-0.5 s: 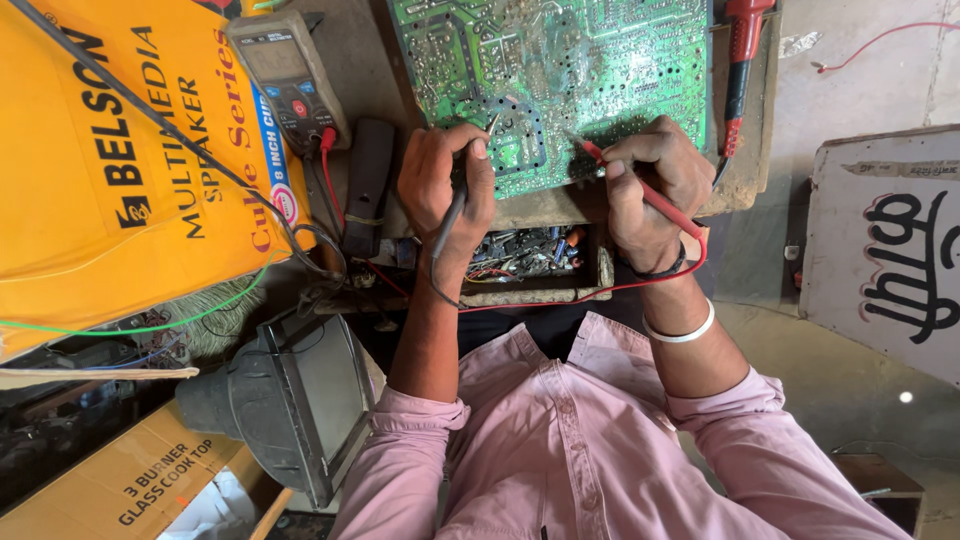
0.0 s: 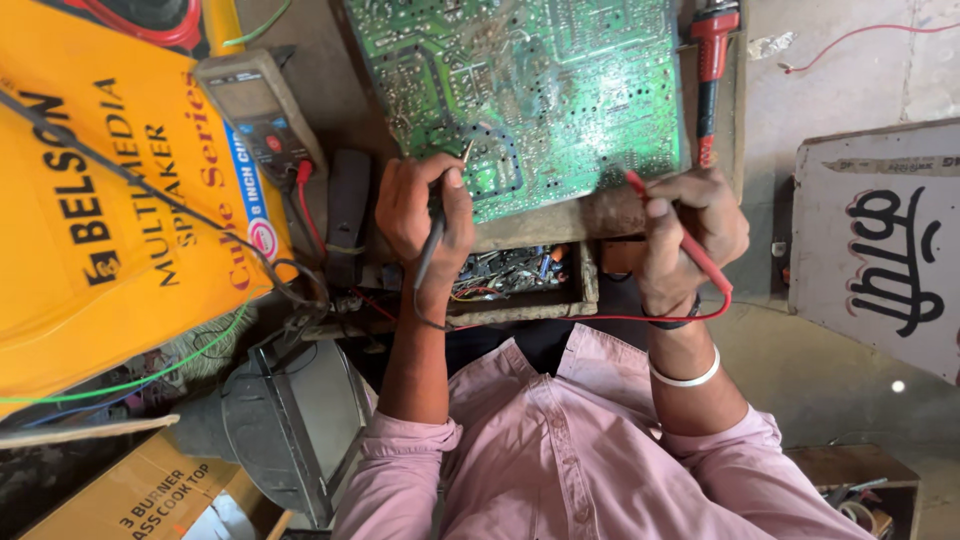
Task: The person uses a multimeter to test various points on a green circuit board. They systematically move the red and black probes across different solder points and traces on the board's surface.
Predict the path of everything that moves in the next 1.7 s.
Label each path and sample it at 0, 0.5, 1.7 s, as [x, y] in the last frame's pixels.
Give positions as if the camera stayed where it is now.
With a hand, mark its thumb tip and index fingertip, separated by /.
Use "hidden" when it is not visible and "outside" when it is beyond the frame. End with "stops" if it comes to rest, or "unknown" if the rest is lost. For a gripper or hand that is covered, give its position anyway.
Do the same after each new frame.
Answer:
red multimeter probe: [684, 240] [577, 230] [634, 167]
black multimeter probe: [438, 226] [376, 287] [453, 188]
left hand: [455, 164]/[453, 164] [381, 227]/[385, 225] [471, 128]/[469, 130]
right hand: [659, 184]/[660, 182] [533, 195]/[510, 179] [600, 141]/[607, 135]

